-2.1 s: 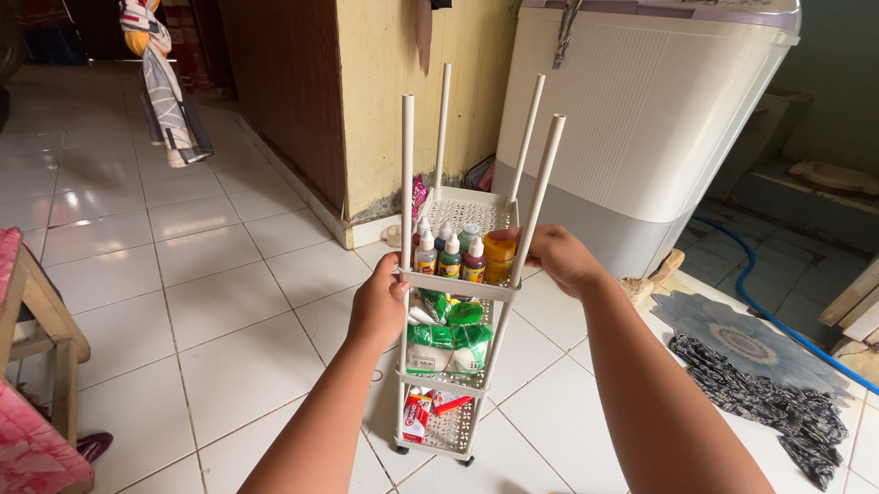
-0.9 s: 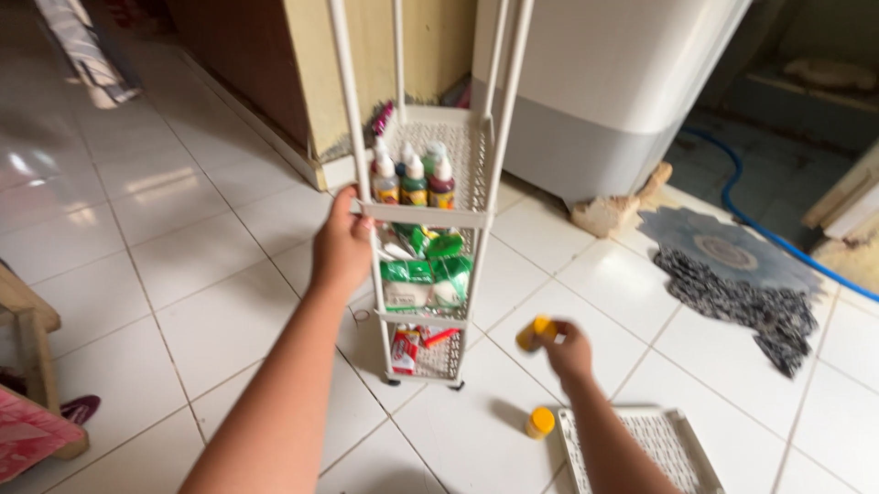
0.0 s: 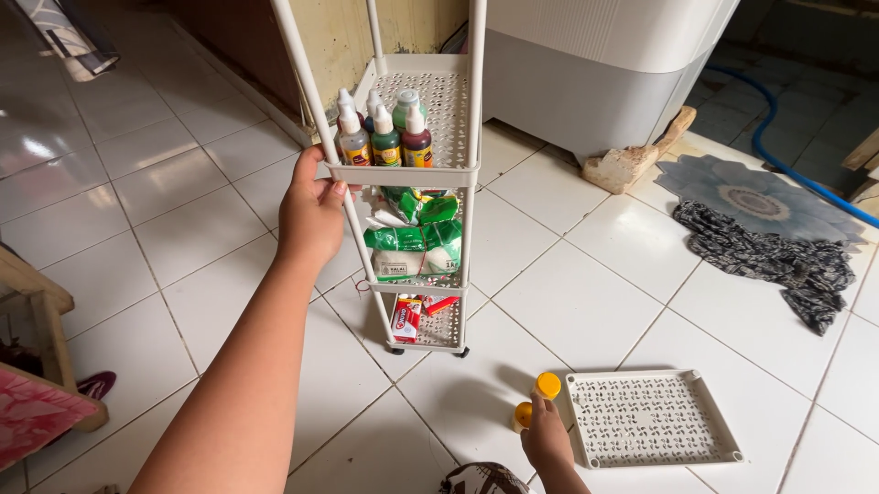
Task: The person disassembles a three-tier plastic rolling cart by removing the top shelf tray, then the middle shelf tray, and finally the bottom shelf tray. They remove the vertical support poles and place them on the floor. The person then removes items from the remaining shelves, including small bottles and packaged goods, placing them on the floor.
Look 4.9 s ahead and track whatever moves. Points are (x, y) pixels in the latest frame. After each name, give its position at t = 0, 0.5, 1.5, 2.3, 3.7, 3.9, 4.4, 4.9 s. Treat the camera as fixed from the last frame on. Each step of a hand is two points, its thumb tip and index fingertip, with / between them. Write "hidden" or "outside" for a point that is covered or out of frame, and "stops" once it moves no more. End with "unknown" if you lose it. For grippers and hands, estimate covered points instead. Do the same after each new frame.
dark red dropper bottle: (416, 141) (416, 141) (416, 141) (416, 141) (372, 241) (372, 236) (361, 214) (355, 209)
green dropper bottle: (386, 141) (386, 141) (386, 141) (386, 141) (386, 141) (386, 141) (390, 132) (409, 179)
left hand: (342, 183)/(333, 151) (342, 183)/(332, 150) (348, 177)/(339, 142) (348, 174)/(341, 150) (354, 215)/(387, 215) (347, 222)/(384, 228) (360, 217)/(380, 218) (343, 215)/(374, 210)
right hand: (530, 430)/(536, 393) (516, 406)/(538, 371) (472, 200)/(495, 170) (484, 139)/(490, 135) (381, 220)/(387, 204) (409, 174)/(423, 160) (388, 154)/(409, 129) (406, 191)/(426, 168)

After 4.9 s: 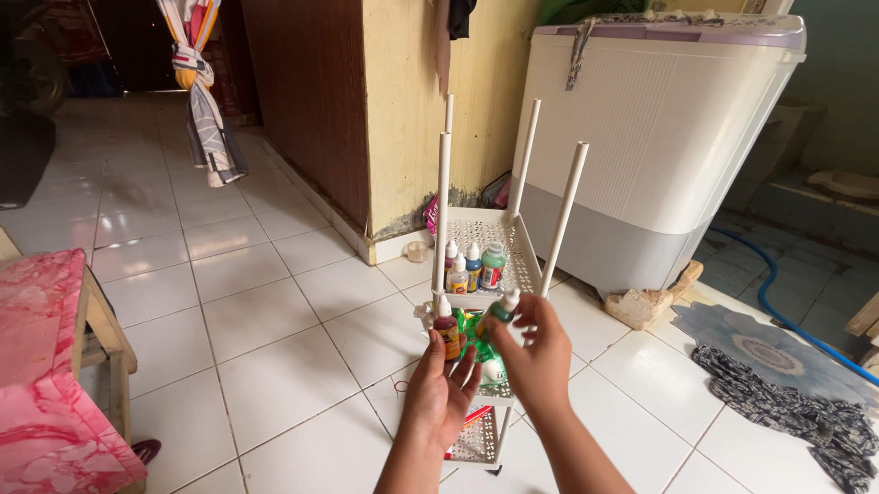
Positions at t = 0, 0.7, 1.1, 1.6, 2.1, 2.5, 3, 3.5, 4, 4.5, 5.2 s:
dark red dropper bottle: (445, 331) (435, 327) (434, 329) (428, 333) (429, 333) (417, 339) (417, 334) (439, 359) outside outside outside
green dropper bottle: (499, 314) (447, 371) (441, 375) (436, 372) (433, 370) (427, 371) (427, 371) (444, 392) outside outside outside
clear dropper bottle: (457, 277) (457, 277) (457, 277) (464, 277) (455, 341) (443, 346) (442, 346) (464, 369) outside outside outside
small green-capped jar: (492, 268) (492, 268) (492, 268) (492, 268) (492, 268) (492, 268) (495, 261) (552, 314) outside outside hidden
left hand: (433, 334)/(454, 332) (421, 335)/(442, 331) (414, 333)/(442, 342) (401, 332)/(439, 336) (409, 335)/(444, 331) (402, 340)/(434, 334) (399, 339)/(429, 333) (419, 360)/(445, 359) outside outside outside
right hand: (492, 322)/(508, 306) (466, 342)/(478, 334) (467, 280)/(481, 259) (467, 269)/(479, 256) (461, 329)/(466, 319) (478, 304)/(485, 295) (490, 280)/(499, 236) (532, 323)/(562, 296) outside outside outside

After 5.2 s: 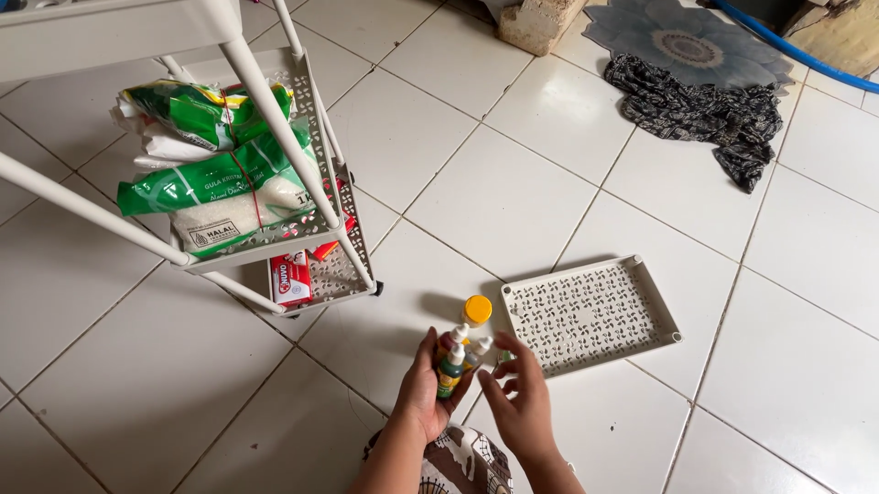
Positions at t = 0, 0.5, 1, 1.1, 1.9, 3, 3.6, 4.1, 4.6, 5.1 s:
dark red dropper bottle: (450, 342) (449, 349) (452, 345) (453, 345) (501, 355) hidden hidden hidden hidden hidden
green dropper bottle: (449, 373) (452, 377) (450, 376) (449, 376) (470, 384) (458, 358) (467, 365) hidden hidden hidden
clear dropper bottle: (474, 354) (504, 342) (498, 338) (494, 357) stops
left hand: (431, 331)/(456, 345) (430, 334)/(453, 349) (430, 332)/(455, 350) (431, 331)/(456, 351) (463, 337)/(477, 358) (452, 326)/(457, 337) (362, 346)/(368, 341) (242, 311)/(232, 292) outside outside
right hand: (484, 377)/(499, 339) (506, 343)/(517, 337) (497, 340)/(512, 324) (506, 339)/(523, 316) (514, 367)/(514, 349) (468, 358)/(468, 341) (461, 375)/(465, 351) (346, 332)/(348, 298) outside outside

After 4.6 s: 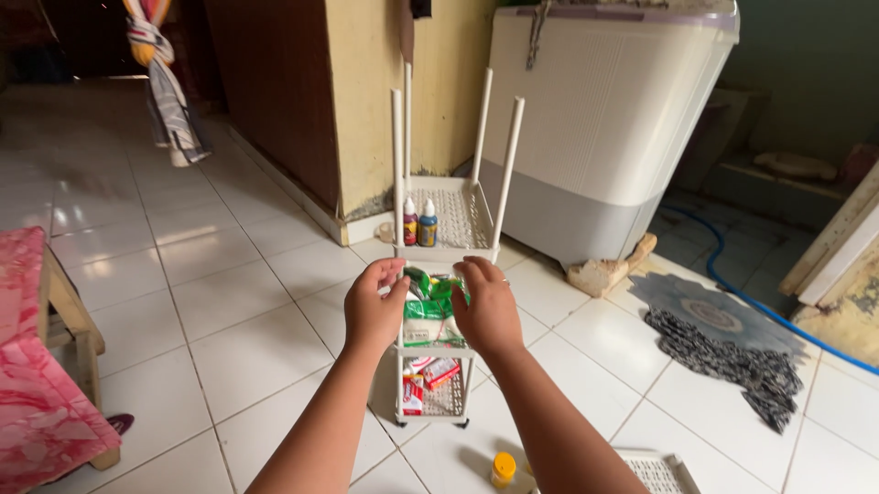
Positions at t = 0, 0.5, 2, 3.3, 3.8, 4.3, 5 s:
purple dropper bottle with red label: (409, 224) (409, 224) (435, 224) (527, 420) (521, 442) (524, 454) (526, 442)
blue dropper bottle: (427, 225) (427, 225) (457, 231) (554, 430) (544, 454) (544, 465) hidden
left hand: (407, 279)/(400, 264) (403, 226)/(391, 205) (424, 240)/(402, 200) (531, 433)/(525, 416) (524, 450)/(521, 443) (513, 457)/(513, 442) (426, 339)/(423, 331)
right hand: (456, 287)/(458, 267) (450, 230)/(456, 208) (447, 219)/(453, 208) (543, 429)/(549, 423) (546, 452)/(545, 447) (542, 466)/(547, 454) (515, 330)/(516, 331)

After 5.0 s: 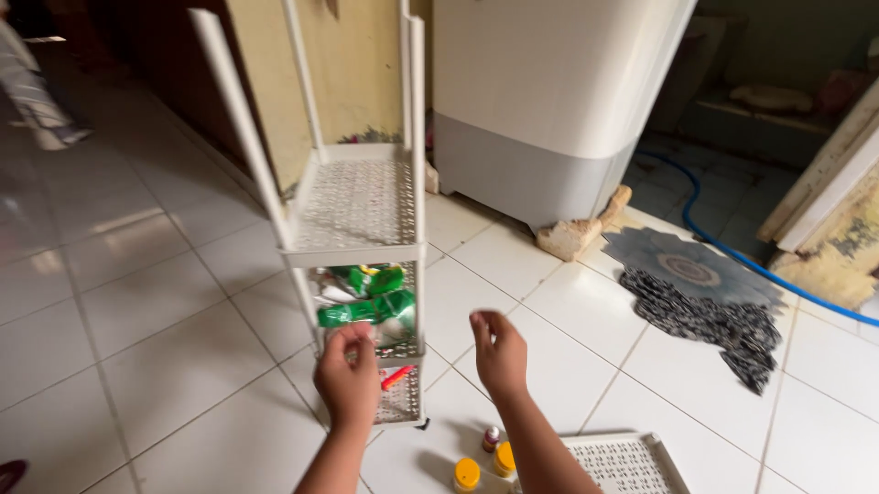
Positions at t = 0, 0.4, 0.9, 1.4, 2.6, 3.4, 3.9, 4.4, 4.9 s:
white tiered plastic rolling cart: (363, 281) (367, 280) (358, 295) (339, 310) (326, 315) (325, 321) (326, 320) (326, 319) (336, 318)
left hand: (367, 339)/(364, 329) (323, 243)/(293, 225) (290, 246)/(288, 240) (272, 270)/(248, 253) (338, 288)/(343, 276) (340, 291)/(346, 291) (340, 290)/(348, 286) (343, 293)/(352, 289) (339, 302)/(345, 294)
right hand: (474, 317)/(477, 317) (414, 243)/(431, 218) (404, 257)/(408, 242) (379, 255)/(392, 248) (390, 149)/(383, 200) (399, 139)/(392, 203) (387, 148)/(384, 215) (365, 175)/(356, 211) (351, 223)/(353, 226)

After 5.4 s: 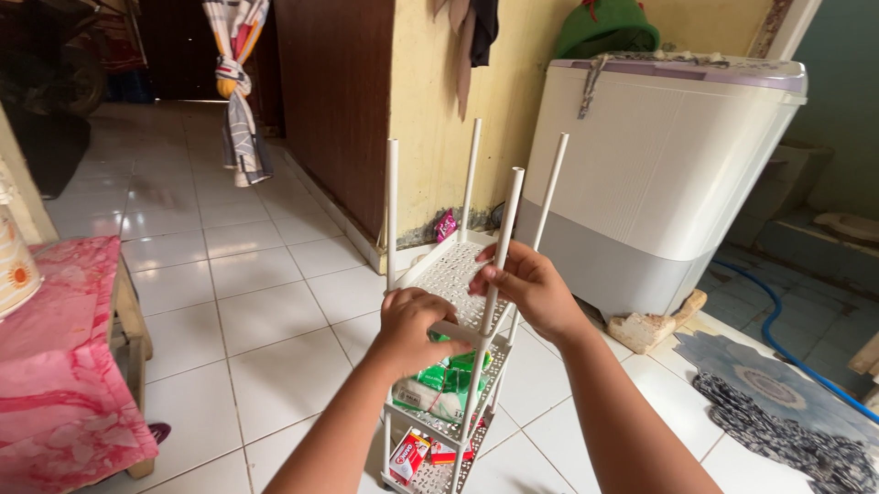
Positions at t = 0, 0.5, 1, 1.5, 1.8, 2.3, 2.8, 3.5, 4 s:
white tiered plastic rolling cart: (448, 343) (450, 350) (450, 354) stops
left hand: (472, 348)/(452, 322) (479, 354)/(461, 337) (406, 344)/(388, 292) (374, 333)/(339, 283) (425, 326)/(420, 306) (477, 332)/(462, 318) (477, 328)/(459, 333) stops
right hand: (488, 267)/(478, 262) (488, 256)/(483, 263) (498, 248)/(503, 245) (568, 251)/(550, 264) (571, 251)/(556, 268) (580, 242)/(570, 282) (578, 236)/(564, 278) (585, 239)/(570, 279) (585, 237)/(572, 280)

